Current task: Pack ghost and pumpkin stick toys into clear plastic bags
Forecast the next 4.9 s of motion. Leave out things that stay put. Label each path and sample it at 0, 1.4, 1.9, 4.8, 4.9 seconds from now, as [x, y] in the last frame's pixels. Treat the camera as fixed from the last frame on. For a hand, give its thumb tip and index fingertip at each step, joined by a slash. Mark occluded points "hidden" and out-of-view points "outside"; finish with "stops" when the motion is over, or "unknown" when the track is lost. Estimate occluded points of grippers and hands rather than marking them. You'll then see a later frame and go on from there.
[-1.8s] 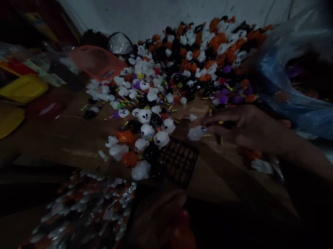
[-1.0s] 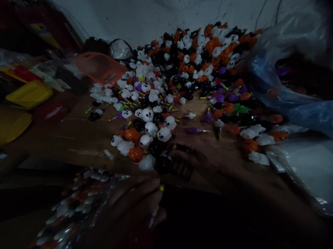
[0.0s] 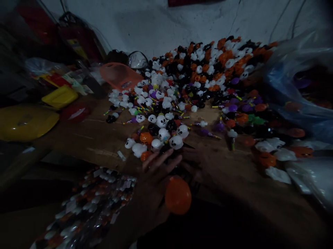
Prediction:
orange pumpkin stick toy: [178, 196] [206, 160] [194, 150] hidden hidden
white ghost stick toy with black collar: hidden hidden hidden [177, 113] [183, 118]
left hand: [174, 186]/[181, 174] [172, 173]/[181, 166] [169, 173]/[180, 160] [184, 159]/[186, 145] [180, 157]/[184, 141]

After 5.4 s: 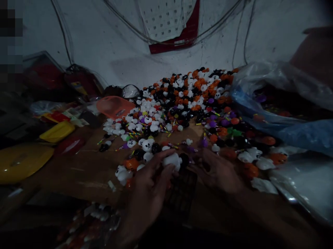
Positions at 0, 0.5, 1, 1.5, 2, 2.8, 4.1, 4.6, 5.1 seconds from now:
white ghost stick toy with black collar: [173, 162] [180, 163] [189, 155] [198, 156] [193, 162] [175, 162] [172, 171] stops
left hand: [174, 162]/[173, 151] [183, 157]/[178, 158] [177, 148]/[182, 139] [194, 162]/[196, 147] [168, 162]/[169, 144] [159, 191]/[167, 180] [171, 173]/[171, 161] [169, 178]/[168, 162] [136, 133]/[138, 132]
right hand: [193, 162]/[191, 158] [195, 173]/[188, 172] [200, 175]/[197, 185] [199, 176]/[196, 178] [192, 175]/[192, 176] [176, 174]/[174, 170] [182, 175]/[175, 170] unknown

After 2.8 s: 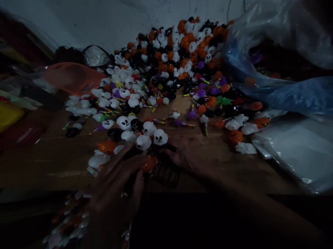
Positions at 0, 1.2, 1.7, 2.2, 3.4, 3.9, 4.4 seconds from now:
white ghost stick toy with black collar: [160, 138] [157, 148] stops
white ghost stick toy with purple stem: hidden hidden hidden hidden hidden [126, 52] [171, 116]
left hand: [141, 172]/[150, 159] [155, 150]/[155, 138] [152, 157]/[150, 140] [102, 108]/[106, 106] [115, 96]/[115, 102] [156, 84]/[159, 79] [172, 167]/[163, 141]

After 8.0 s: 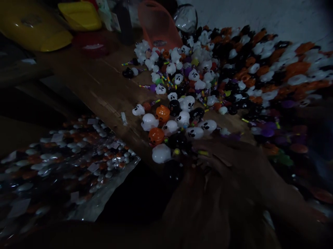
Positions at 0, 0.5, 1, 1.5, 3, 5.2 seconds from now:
left hand: [224, 198]/[226, 171] [220, 192]/[223, 167] [219, 182]/[214, 162] [212, 178]/[210, 150] [165, 127]/[172, 105] [199, 135]/[212, 120]
right hand: [212, 156]/[190, 147] [206, 154]/[191, 142] [201, 146]/[193, 135] [203, 140]/[198, 132] [201, 142]/[192, 137] [193, 149]/[190, 133]

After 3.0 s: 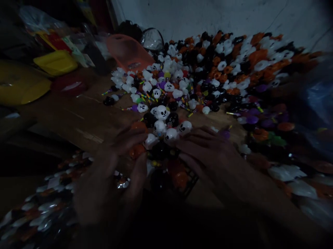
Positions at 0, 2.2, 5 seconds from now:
white ghost stick toy with purple collar: [142, 109] [142, 109] [133, 104]
left hand: [142, 153]/[143, 131] [184, 146]/[192, 127] [138, 109]/[138, 100]
right hand: [182, 156]/[173, 152] [185, 160]/[179, 144] [193, 99]/[187, 100]

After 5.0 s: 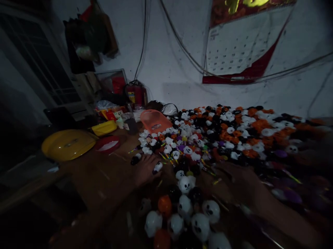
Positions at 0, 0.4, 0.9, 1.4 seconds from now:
white ghost stick toy with purple collar: [158, 167] [146, 157] [146, 151] hidden
left hand: [162, 172]/[162, 162] [152, 159]/[152, 155] [155, 151]/[153, 149] [176, 138]/[176, 138]
right hand: [216, 170]/[210, 169] [177, 136]/[176, 137] [182, 132]/[181, 130] [207, 145]/[203, 140]

